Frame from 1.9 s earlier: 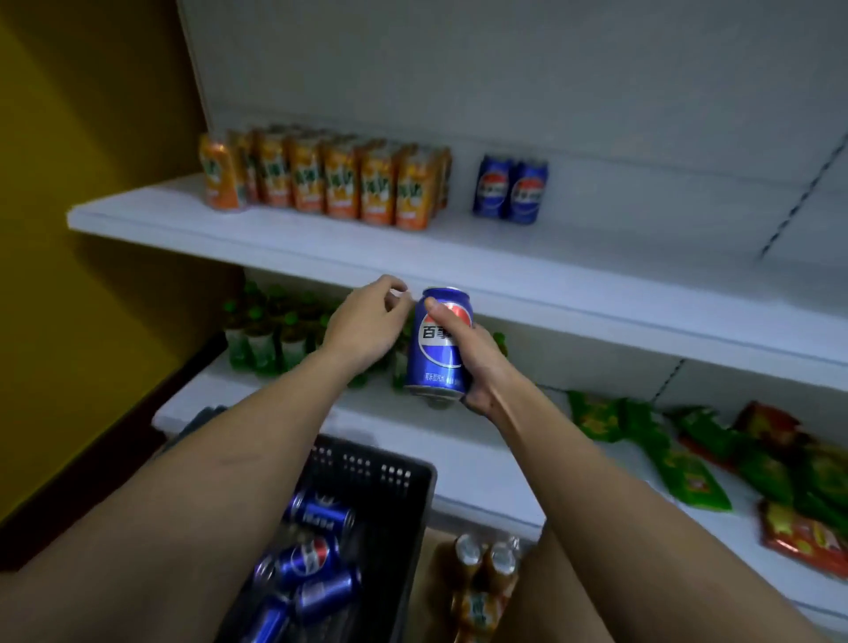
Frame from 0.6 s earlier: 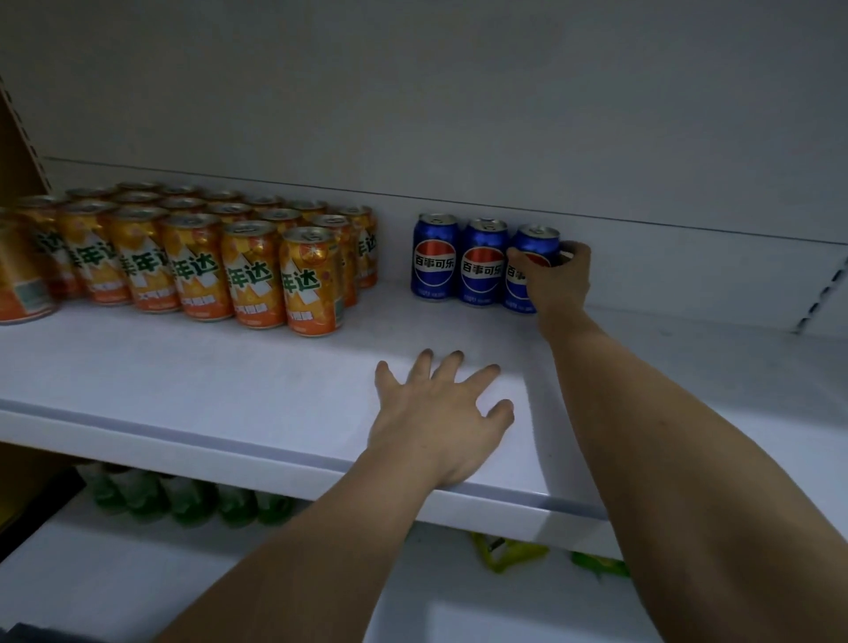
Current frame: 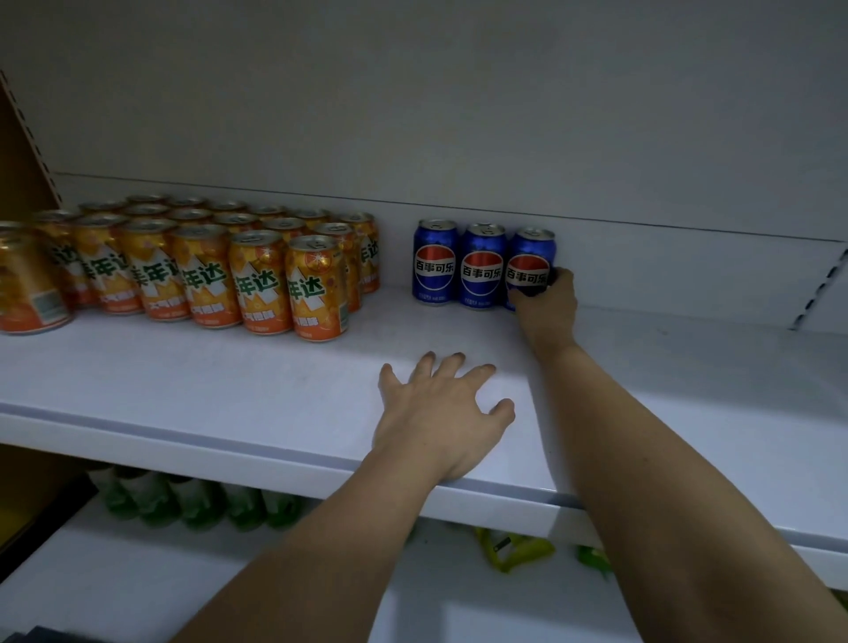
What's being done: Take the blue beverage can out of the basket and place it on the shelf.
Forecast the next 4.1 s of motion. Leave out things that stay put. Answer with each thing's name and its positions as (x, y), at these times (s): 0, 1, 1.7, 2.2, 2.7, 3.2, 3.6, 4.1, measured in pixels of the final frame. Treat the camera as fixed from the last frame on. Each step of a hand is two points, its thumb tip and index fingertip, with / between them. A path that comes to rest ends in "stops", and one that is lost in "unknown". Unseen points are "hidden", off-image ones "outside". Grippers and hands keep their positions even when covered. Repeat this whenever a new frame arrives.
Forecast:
blue Pepsi can: outside outside outside outside outside outside outside (478, 556)
left hand: (506, 394)/(492, 357) (278, 636)/(306, 636) outside outside outside outside outside (353, 624)/(362, 623)
right hand: (509, 295)/(541, 280) outside outside outside outside outside outside outside

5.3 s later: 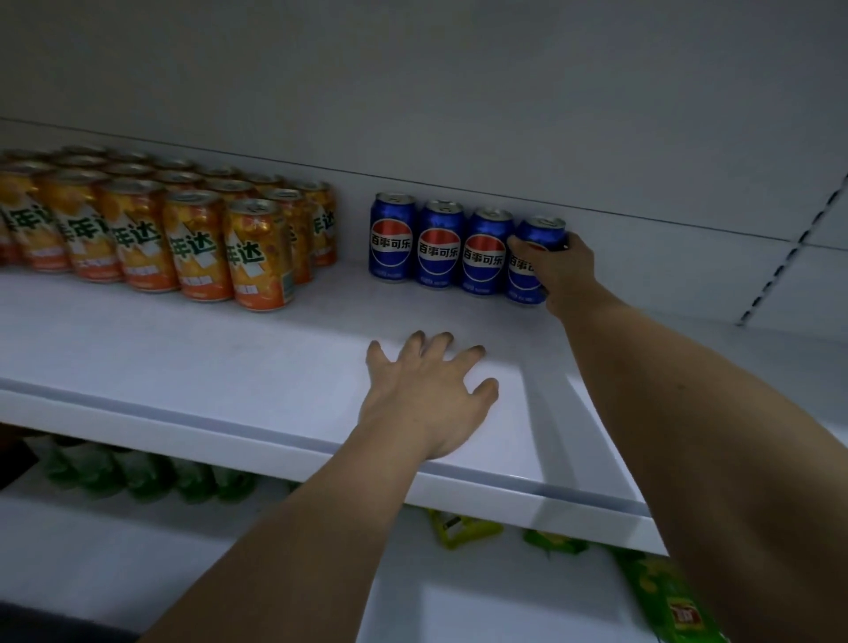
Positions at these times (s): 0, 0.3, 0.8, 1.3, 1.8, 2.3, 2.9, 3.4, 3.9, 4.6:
blue Pepsi can: outside outside outside outside outside outside outside outside outside (495, 448)
left hand: (489, 373)/(482, 339) (490, 374)/(481, 340) (456, 422)/(453, 442) outside outside outside outside outside outside (376, 415)/(380, 376)
right hand: (510, 231)/(540, 235) (513, 274)/(559, 261) (533, 394)/(537, 395) outside outside outside outside outside outside (463, 436)/(522, 359)

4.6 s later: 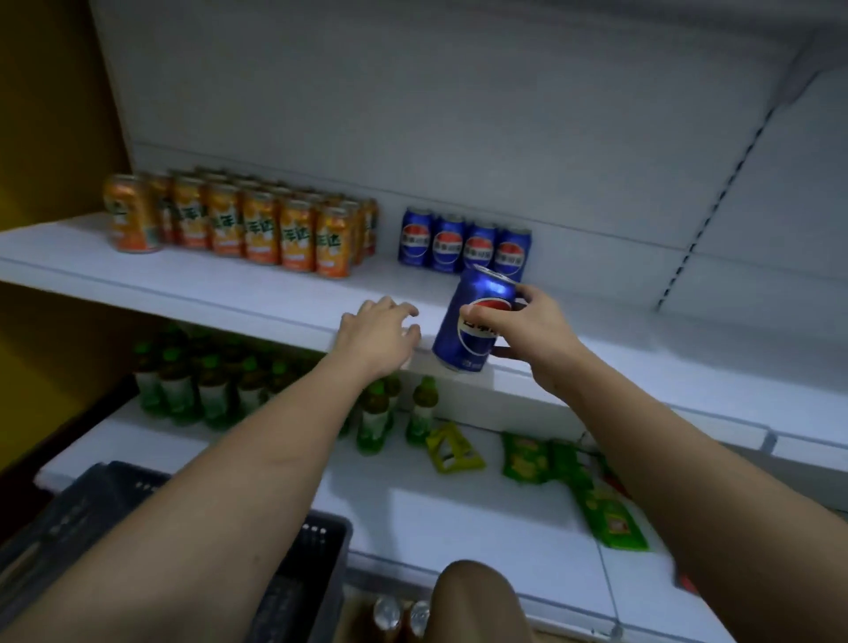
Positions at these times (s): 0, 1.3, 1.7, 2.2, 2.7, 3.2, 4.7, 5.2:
blue Pepsi can: (474, 318) (546, 263) stops
blue Pepsi can: outside outside outside outside outside outside (203, 599) (370, 379)
left hand: (416, 322)/(416, 308) (492, 331)/(485, 308) (491, 330)/(482, 308) (470, 326)/(457, 329) (295, 427)/(294, 428) (150, 595)/(159, 619) (160, 545)/(164, 559) (308, 333)/(317, 342)
right hand: (461, 309)/(489, 288) (532, 263)/(557, 254) (540, 290)/(554, 285) (490, 344)/(488, 341) (328, 475)/(334, 479) (183, 641)/outside (195, 582)/(218, 571) (365, 343)/(390, 335)

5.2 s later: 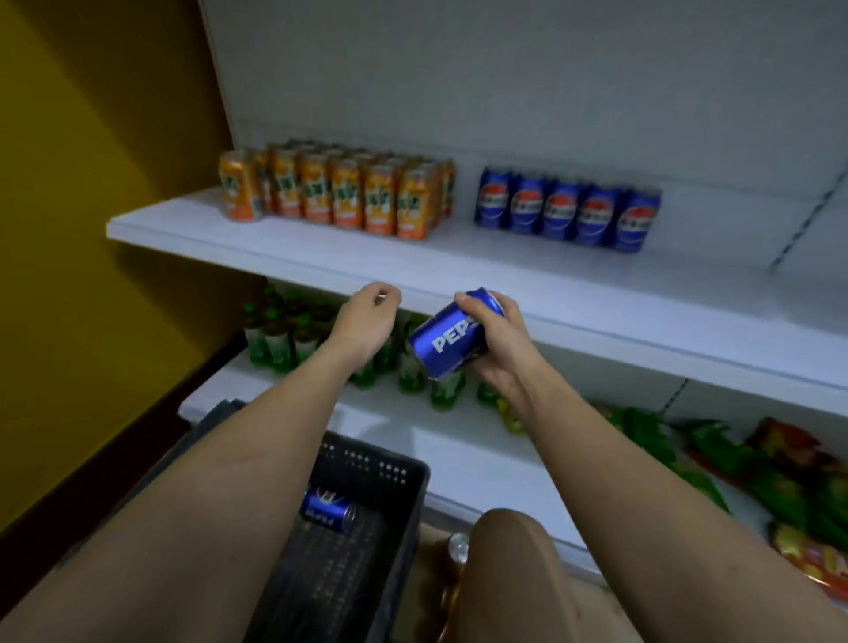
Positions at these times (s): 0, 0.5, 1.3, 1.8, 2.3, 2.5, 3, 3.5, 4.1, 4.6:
blue Pepsi can: (454, 333) (622, 246) (672, 227) stops
blue Pepsi can: (329, 509) (329, 509) (329, 509) (329, 509) (329, 509) (329, 509) (329, 509) (329, 509) (323, 507) (320, 533)
left hand: (395, 291)/(403, 300) (544, 264)/(542, 268) (595, 286)/(588, 269) (594, 286)/(588, 269) (579, 294)/(587, 282) (561, 307)/(563, 300) (411, 330)/(409, 337) (293, 480)/(302, 497) (302, 518)/(305, 522) (306, 537)/(310, 539)
right hand: (449, 300)/(471, 294) (636, 208)/(634, 224) (672, 188)/(694, 190) (686, 197)/(689, 214) (630, 248)/(633, 267) (593, 256)/(595, 273) (446, 350)/(455, 349) (313, 507)/(327, 504) (323, 517)/(327, 486) (313, 536)/(324, 504)

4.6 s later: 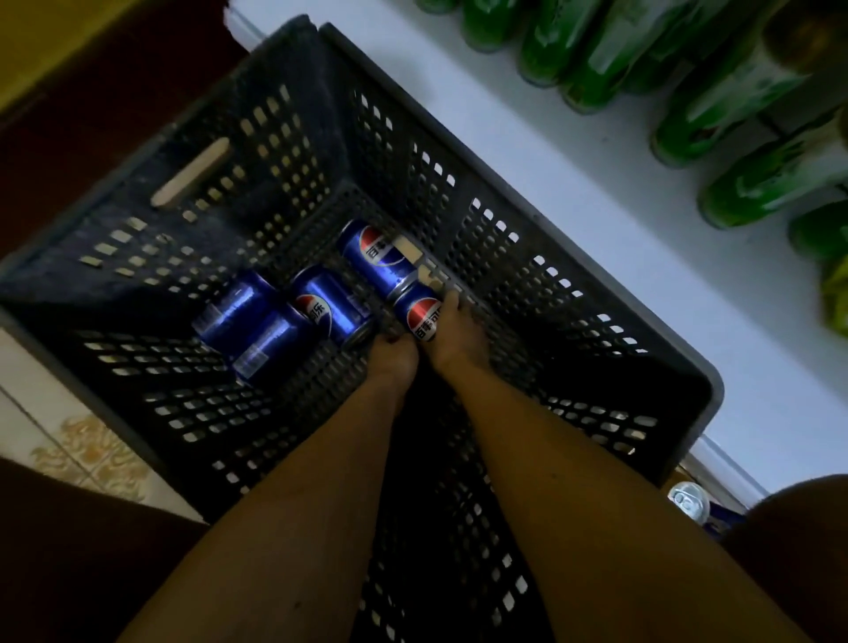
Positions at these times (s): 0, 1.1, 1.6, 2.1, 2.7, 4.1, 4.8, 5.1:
blue Pepsi can: (376, 259) (376, 259) (376, 259) (376, 259) (376, 259) (376, 259) (349, 255) (354, 258)

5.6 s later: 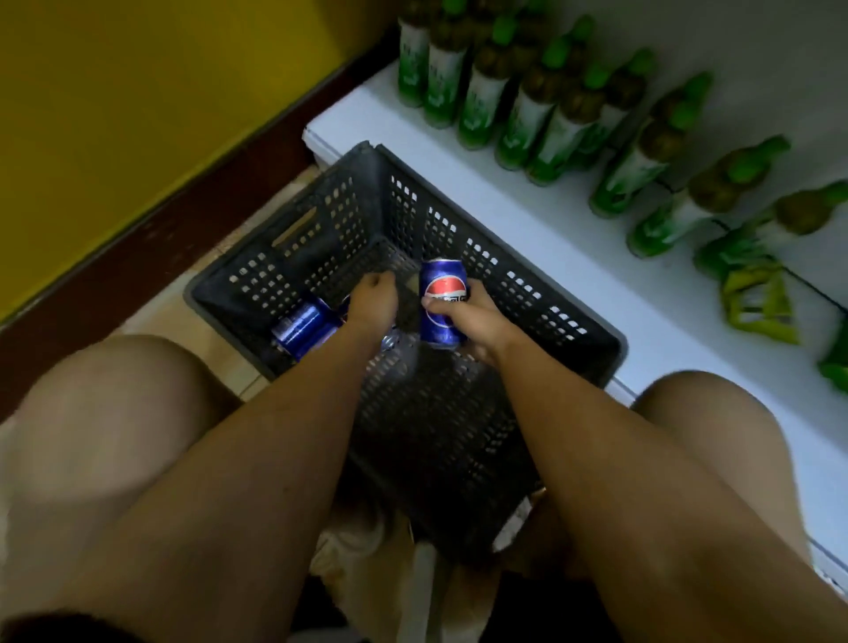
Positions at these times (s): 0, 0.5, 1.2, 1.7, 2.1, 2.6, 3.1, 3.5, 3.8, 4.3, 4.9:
blue Pepsi can: (444, 302) (593, 349) hidden outside outside outside outside outside outside hidden hidden
blue Pepsi can: (384, 337) (384, 337) (384, 337) (384, 337) (384, 337) (384, 337) (384, 337) (384, 337) (384, 337) (384, 337) (359, 313)
left hand: (393, 274)/(398, 283) (545, 261)/(555, 273) outside outside outside outside outside outside (493, 55)/(482, 114) (360, 311)/(362, 339) (351, 331)/(361, 343)
right hand: (419, 303)/(448, 286) (547, 336)/(576, 290) unknown

